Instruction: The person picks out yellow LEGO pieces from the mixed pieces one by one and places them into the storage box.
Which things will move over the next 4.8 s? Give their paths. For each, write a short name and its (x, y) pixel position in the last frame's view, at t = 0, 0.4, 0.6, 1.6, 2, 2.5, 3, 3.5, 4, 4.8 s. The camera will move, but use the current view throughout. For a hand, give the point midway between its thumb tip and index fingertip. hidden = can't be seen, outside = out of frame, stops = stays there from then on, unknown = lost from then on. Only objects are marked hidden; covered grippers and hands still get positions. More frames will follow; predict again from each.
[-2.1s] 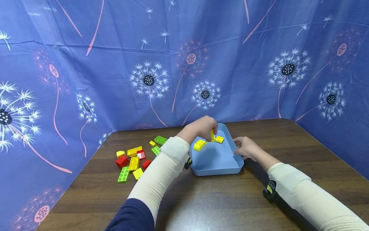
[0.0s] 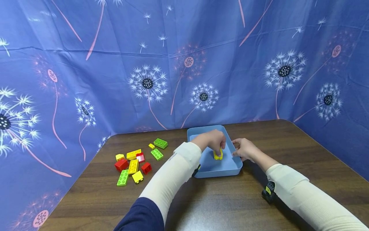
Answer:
left hand: (226, 154) (223, 151) (220, 150) (181, 144) (163, 142) (155, 142) (154, 145) (154, 146) (153, 148) (153, 144)

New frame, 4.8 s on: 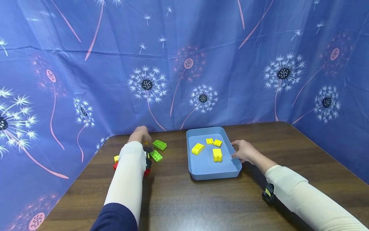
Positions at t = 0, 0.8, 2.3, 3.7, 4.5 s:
tiny yellow LEGO brick: (146, 143) hidden (194, 139) hidden (210, 152)
left hand: (152, 145) (161, 135) (197, 142) (215, 151) (213, 149)

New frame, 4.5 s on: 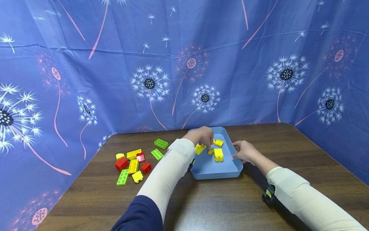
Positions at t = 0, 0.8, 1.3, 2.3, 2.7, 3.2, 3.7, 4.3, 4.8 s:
left hand: (215, 149) (208, 147) (201, 144) (179, 149) (167, 152) (153, 153) (142, 161) (137, 169) (137, 170)

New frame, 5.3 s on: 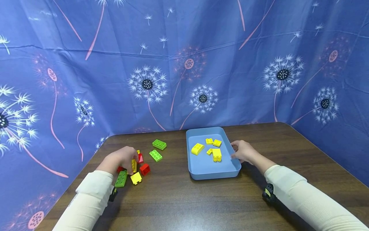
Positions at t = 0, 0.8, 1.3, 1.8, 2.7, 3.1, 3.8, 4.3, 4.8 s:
flat yellow LEGO plate: (134, 166) (145, 151) (159, 144) (177, 142) (206, 147) (206, 151) (204, 149) stops
left hand: (136, 170) (148, 155) (162, 148) (181, 146) (210, 151) (211, 152) (209, 150) (210, 147) (208, 147)

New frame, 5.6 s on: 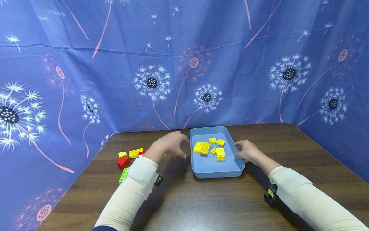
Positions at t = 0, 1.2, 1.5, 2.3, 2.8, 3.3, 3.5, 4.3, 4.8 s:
long yellow curved LEGO brick: (136, 153) (136, 153) (136, 153) (136, 153) (136, 153) (136, 149) (139, 147) (151, 140) (162, 136)
left hand: (190, 151) (152, 150) (144, 151) (141, 153) (140, 154) (141, 149) (143, 147) (156, 140) (166, 136)

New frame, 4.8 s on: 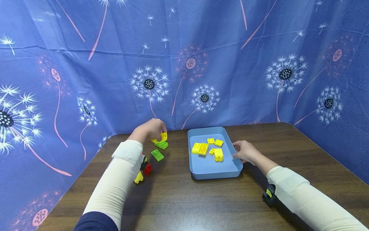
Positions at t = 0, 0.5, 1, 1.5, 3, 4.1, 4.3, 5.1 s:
long yellow curved LEGO brick: (160, 137) (171, 137) (189, 136) (200, 136) stops
left hand: (164, 137) (176, 135) (195, 136) (207, 136) (205, 136) (194, 146) (190, 148) (166, 165)

